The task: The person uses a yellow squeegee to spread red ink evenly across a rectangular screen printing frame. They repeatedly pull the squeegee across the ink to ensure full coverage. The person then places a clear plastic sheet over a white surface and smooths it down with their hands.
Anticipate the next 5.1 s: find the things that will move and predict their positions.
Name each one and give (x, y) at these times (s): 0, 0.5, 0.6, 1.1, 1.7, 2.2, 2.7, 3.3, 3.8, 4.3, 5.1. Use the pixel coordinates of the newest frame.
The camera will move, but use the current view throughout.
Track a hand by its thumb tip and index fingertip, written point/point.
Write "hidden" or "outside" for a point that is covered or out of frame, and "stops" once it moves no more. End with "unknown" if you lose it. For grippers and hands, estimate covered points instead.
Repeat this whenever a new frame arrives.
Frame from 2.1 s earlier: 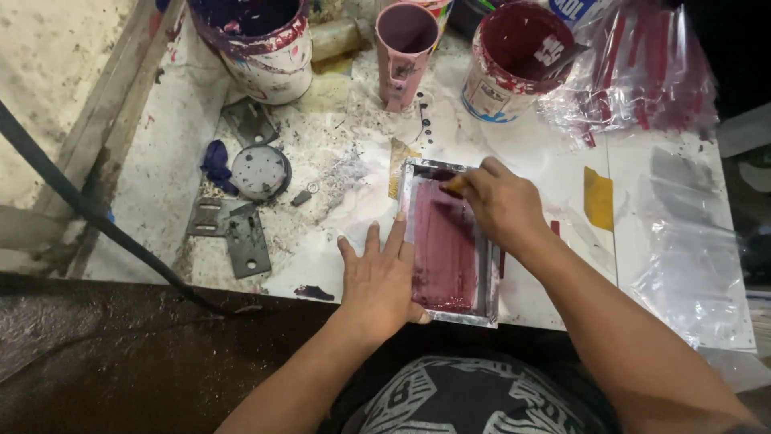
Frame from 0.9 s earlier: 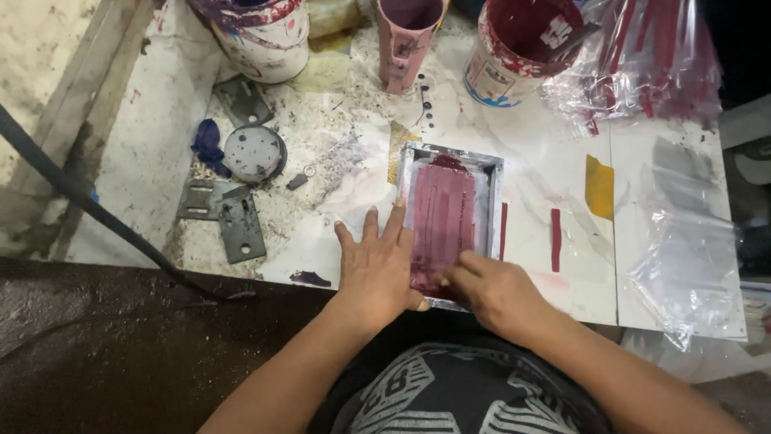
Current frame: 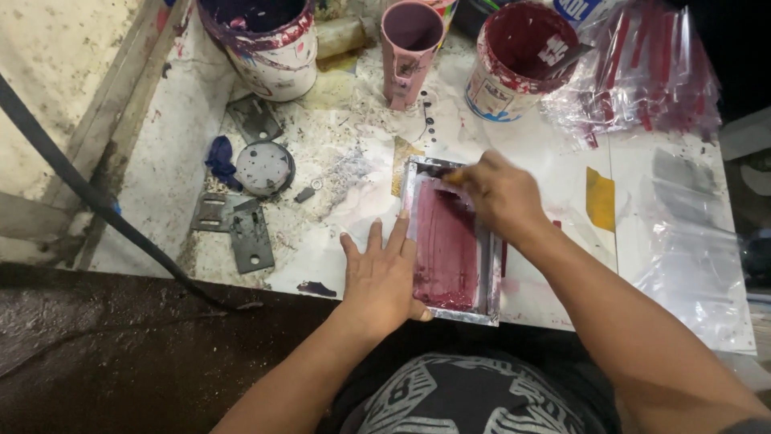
yellow squeegee: (455, 178) (449, 190) (444, 214) (441, 241) (444, 295) (447, 238) (446, 302) (288, 251) stops
metal screen printing frame: (451, 242) (451, 241) (450, 240) (449, 240) (449, 237) (449, 239) (448, 237) (440, 244) (432, 242) (328, 194) (288, 181)
left hand: (426, 319)/(407, 252) (427, 317)/(408, 251) (427, 316)/(408, 251) (426, 319)/(409, 248) (426, 317)/(407, 252) (425, 317)/(407, 254) (427, 299)/(409, 238) (420, 238)/(391, 232) (408, 240)/(392, 254) (302, 207)/(288, 201) (244, 182)/(238, 196)
right hand: (461, 182)/(459, 179) (457, 190)/(458, 189) (448, 216)/(448, 213) (453, 239)/(448, 232) (461, 298)/(461, 295) (451, 243)/(454, 238) (454, 316)/(458, 308) (608, 294)/(608, 272) (604, 291)/(606, 274) stops

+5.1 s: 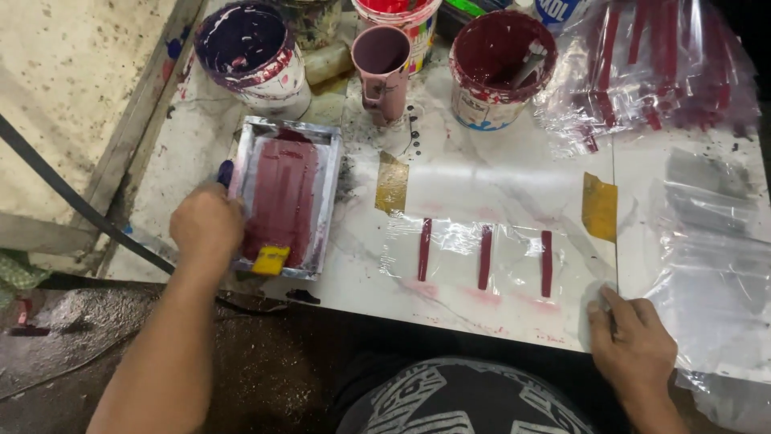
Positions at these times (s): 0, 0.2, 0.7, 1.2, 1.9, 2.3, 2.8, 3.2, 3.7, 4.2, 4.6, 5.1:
metal screen printing frame: (282, 198) (290, 202) stops
clear plastic sheet with red stripes: (485, 257) (485, 257) (485, 257) (489, 256) (489, 254) (503, 257) (607, 156) (684, 52) (665, 65) stops
left hand: (235, 202)/(230, 215) (242, 200)/(235, 208) (258, 193)/(230, 187) (401, 267)/(386, 267) (380, 266)/(387, 261) (400, 251)/(399, 269) (513, 170)/(507, 180) (594, 102)/(602, 100) (571, 131)/(563, 111) (501, 225)/(499, 203) (496, 273)/(495, 252) (557, 282)/(556, 260)
right hand: (600, 304)/(608, 289) (599, 304)/(609, 288) (596, 301)/(611, 283) (600, 299)/(606, 290) (601, 294)/(605, 297) (631, 295)/(629, 294) (747, 184)/(744, 182) outside outside (770, 252)/outside (701, 301)/(711, 282) (731, 289)/(723, 290)

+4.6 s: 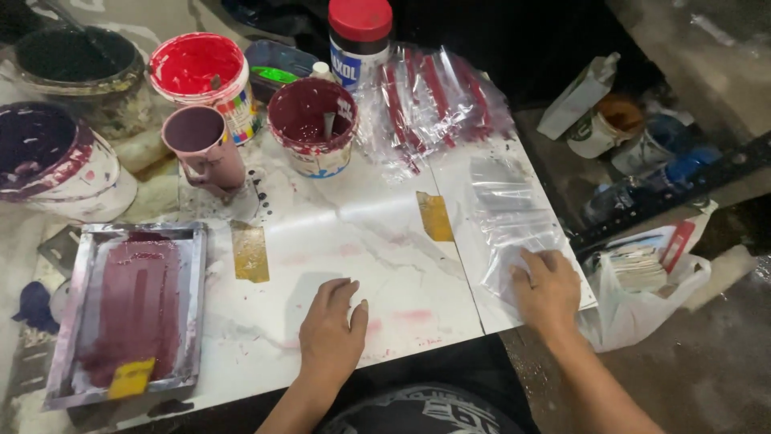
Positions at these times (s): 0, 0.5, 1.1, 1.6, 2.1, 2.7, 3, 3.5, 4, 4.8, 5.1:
blank clear plastic sheet: (516, 247) (515, 245) (509, 261) (417, 259) (388, 259) (360, 262) (355, 263) (356, 284) (357, 280) (355, 290) (358, 291)
left hand: (360, 304)/(357, 285) (410, 293)/(406, 275) (486, 225)/(494, 230) (376, 226)/(388, 219) (334, 217)/(324, 218) (268, 273)/(259, 273) (256, 305)/(243, 291) (257, 318)/(245, 300) (249, 323)/(239, 307) (252, 328)/(242, 311) (250, 331)/(243, 313)
right hand: (520, 268)/(522, 251) (532, 253)/(529, 255) (496, 297)/(510, 273) (439, 288)/(439, 280) (437, 290)/(438, 284) (449, 259)/(448, 242) (448, 247)/(448, 222) (446, 262)/(459, 231) (452, 277)/(461, 240) (455, 270)/(460, 245) (455, 270)/(460, 246)

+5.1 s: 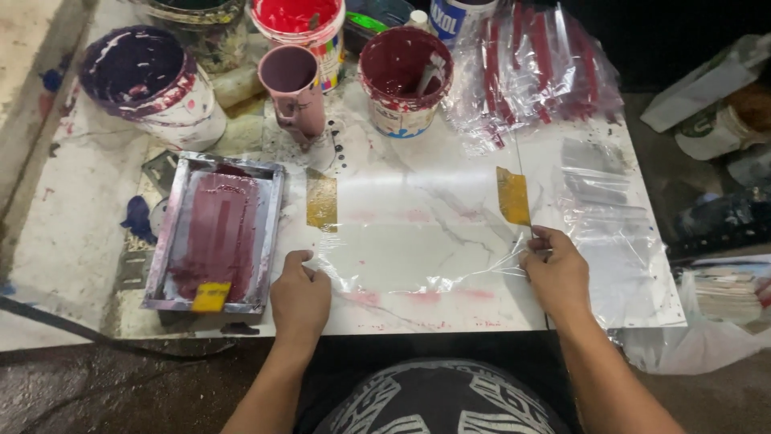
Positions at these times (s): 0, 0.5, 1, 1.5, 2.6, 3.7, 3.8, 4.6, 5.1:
left hand: (315, 276)/(309, 257) (313, 281)/(308, 261) (315, 276)/(306, 260) (412, 294)/(387, 247) (342, 258)/(330, 236) (322, 232)/(320, 234) (321, 231)/(318, 232) (323, 238)/(320, 234) (324, 235)/(322, 237)
right hand: (528, 256)/(538, 231) (527, 259)/(537, 233) (531, 260)/(537, 234) (447, 290)/(458, 246) (497, 264)/(510, 238) (518, 245)/(522, 233) stops

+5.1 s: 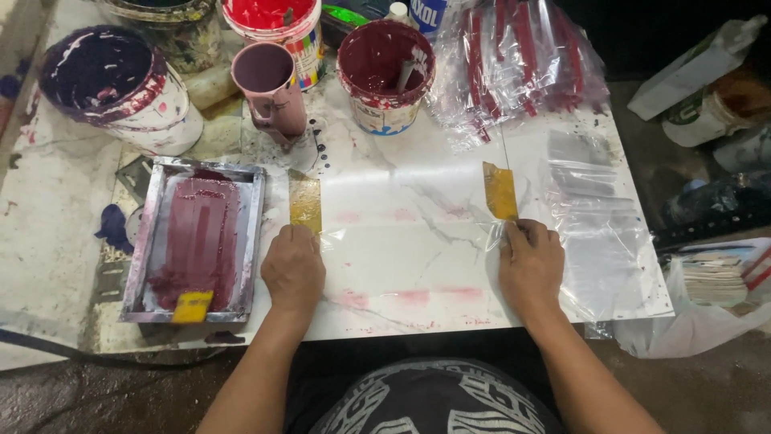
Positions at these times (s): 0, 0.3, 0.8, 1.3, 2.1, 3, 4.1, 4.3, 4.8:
left hand: (308, 238)/(306, 240) (307, 236)/(306, 241) (354, 268)/(343, 249) (348, 268)/(325, 242) (364, 274)/(344, 244) (336, 244)/(327, 226) (372, 278)/(321, 235) (405, 291)/(364, 233) (378, 257)/(389, 197)
right hand: (506, 240)/(508, 226) (505, 241)/(510, 228) (505, 241)/(509, 227) (507, 242)/(510, 227) (494, 246)/(498, 231) (512, 225)/(514, 221) (468, 271)/(494, 233) (423, 287)/(444, 234) (429, 266)/(416, 202)

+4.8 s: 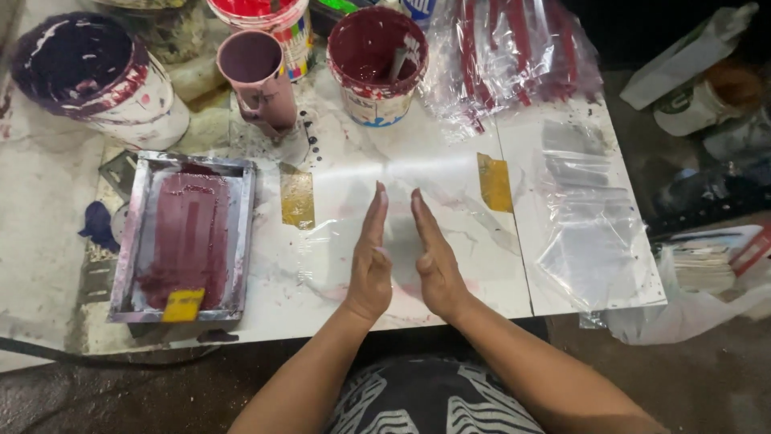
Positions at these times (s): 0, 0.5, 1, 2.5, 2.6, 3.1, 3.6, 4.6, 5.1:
blank clear plastic sheet: (405, 247) (409, 248) (410, 251) (401, 246) (401, 243) (398, 240) (392, 234) (383, 241) (403, 246)
left hand: (376, 253)/(387, 192) (354, 255)/(359, 193) (301, 245)/(315, 190) (430, 279)/(455, 277) (426, 263)/(452, 262) (416, 262)/(446, 261) (362, 278)/(406, 276) (337, 277)/(384, 266) (394, 271)/(423, 266)
right hand: (428, 262)/(414, 197) (487, 238)/(473, 186) (527, 228)/(509, 183) (442, 187)/(369, 194) (435, 195)/(368, 200) (447, 159)/(380, 162) (391, 215)/(339, 220) (424, 173)/(361, 174) (509, 205)/(435, 206)

